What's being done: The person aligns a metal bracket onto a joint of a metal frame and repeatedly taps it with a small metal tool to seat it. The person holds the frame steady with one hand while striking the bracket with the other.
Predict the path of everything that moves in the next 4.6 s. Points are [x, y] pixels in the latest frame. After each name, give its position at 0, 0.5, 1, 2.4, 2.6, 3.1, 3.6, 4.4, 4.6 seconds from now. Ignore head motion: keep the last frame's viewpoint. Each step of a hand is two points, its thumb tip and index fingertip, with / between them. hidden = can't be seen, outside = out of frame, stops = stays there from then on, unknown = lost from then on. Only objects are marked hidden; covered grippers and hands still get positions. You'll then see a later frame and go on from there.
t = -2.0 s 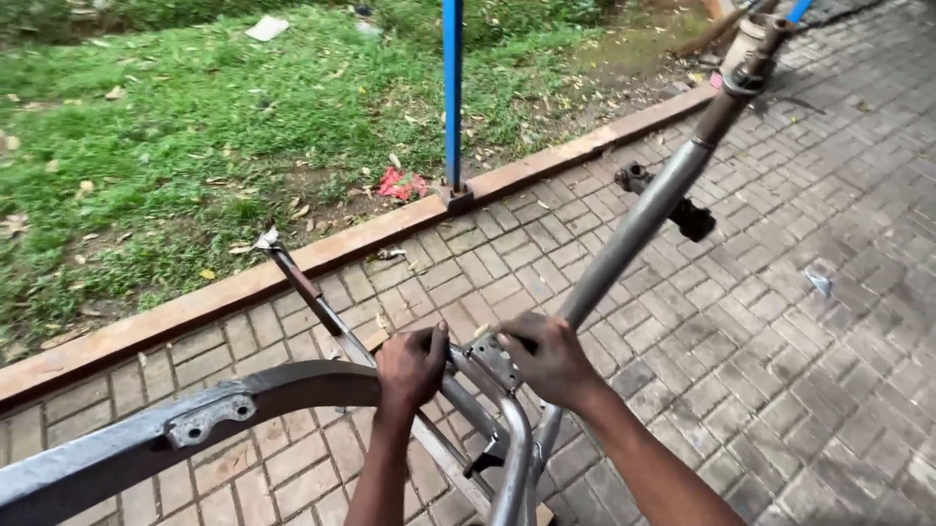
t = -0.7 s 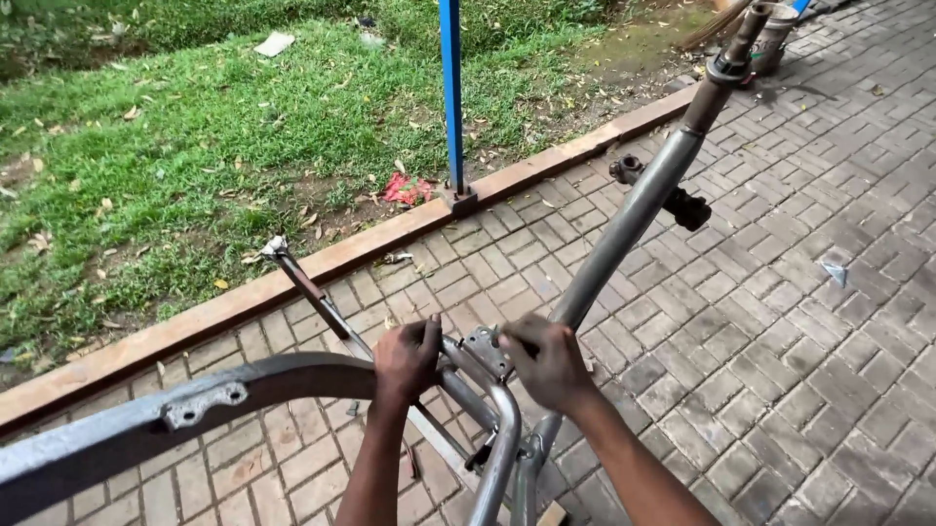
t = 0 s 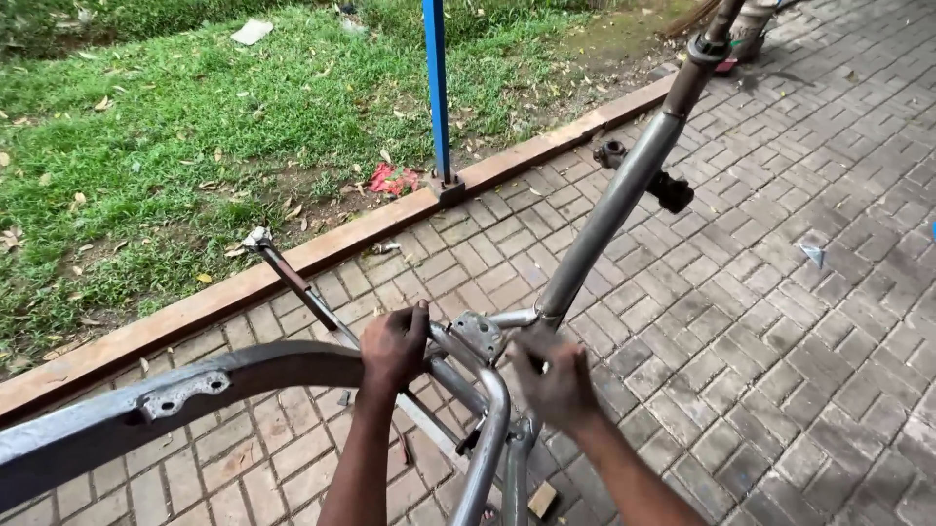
small thin metal hand tool: [515, 348] [517, 353] [512, 339] [495, 319] [501, 319] [494, 321] [507, 343] [475, 319] [469, 311]
right hand: [506, 357]/[500, 356] [523, 345]/[514, 338] [512, 337]/[509, 332] [492, 324]/[487, 321] [493, 327]/[489, 322] [495, 328]/[489, 322] [507, 345]/[500, 345] [479, 333]/[476, 327] [471, 319]/[471, 330]

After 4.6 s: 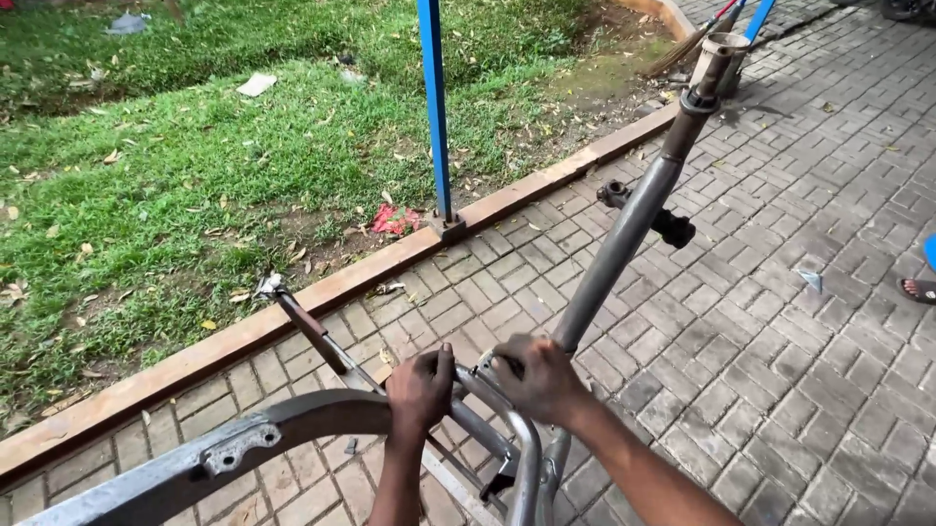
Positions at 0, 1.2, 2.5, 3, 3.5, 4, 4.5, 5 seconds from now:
small thin metal hand tool: [490, 355] [485, 361] [495, 344] [492, 354] [508, 362] [495, 359] [489, 357] [504, 365]

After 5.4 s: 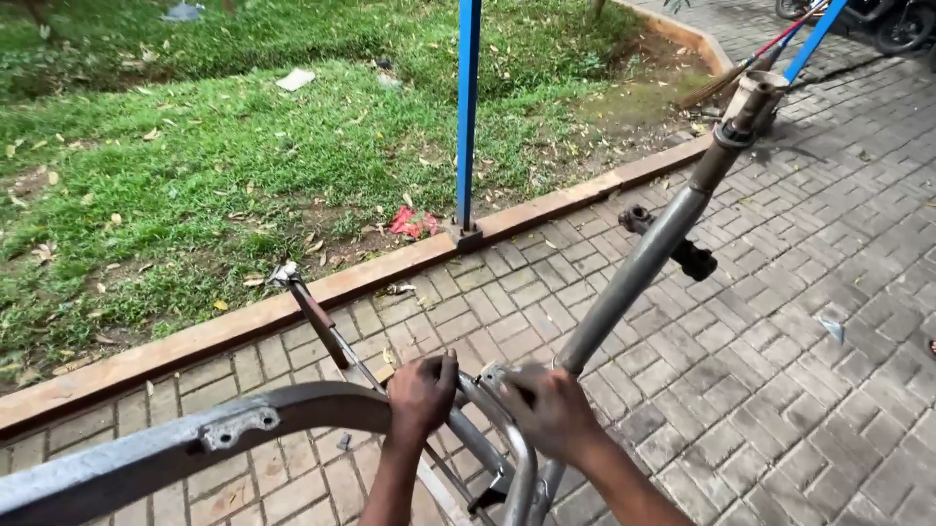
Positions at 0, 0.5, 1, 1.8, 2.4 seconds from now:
small thin metal hand tool: [494, 373] [495, 372] [502, 389] [562, 429] hidden
left hand: [452, 350]/[460, 380] [454, 351]/[456, 384] [450, 354]/[455, 390] [446, 360]/[448, 389] [254, 522]/[266, 478]
right hand: [503, 382]/[507, 402] [496, 381]/[492, 383] [502, 393]/[495, 396] [555, 433]/[546, 434] outside

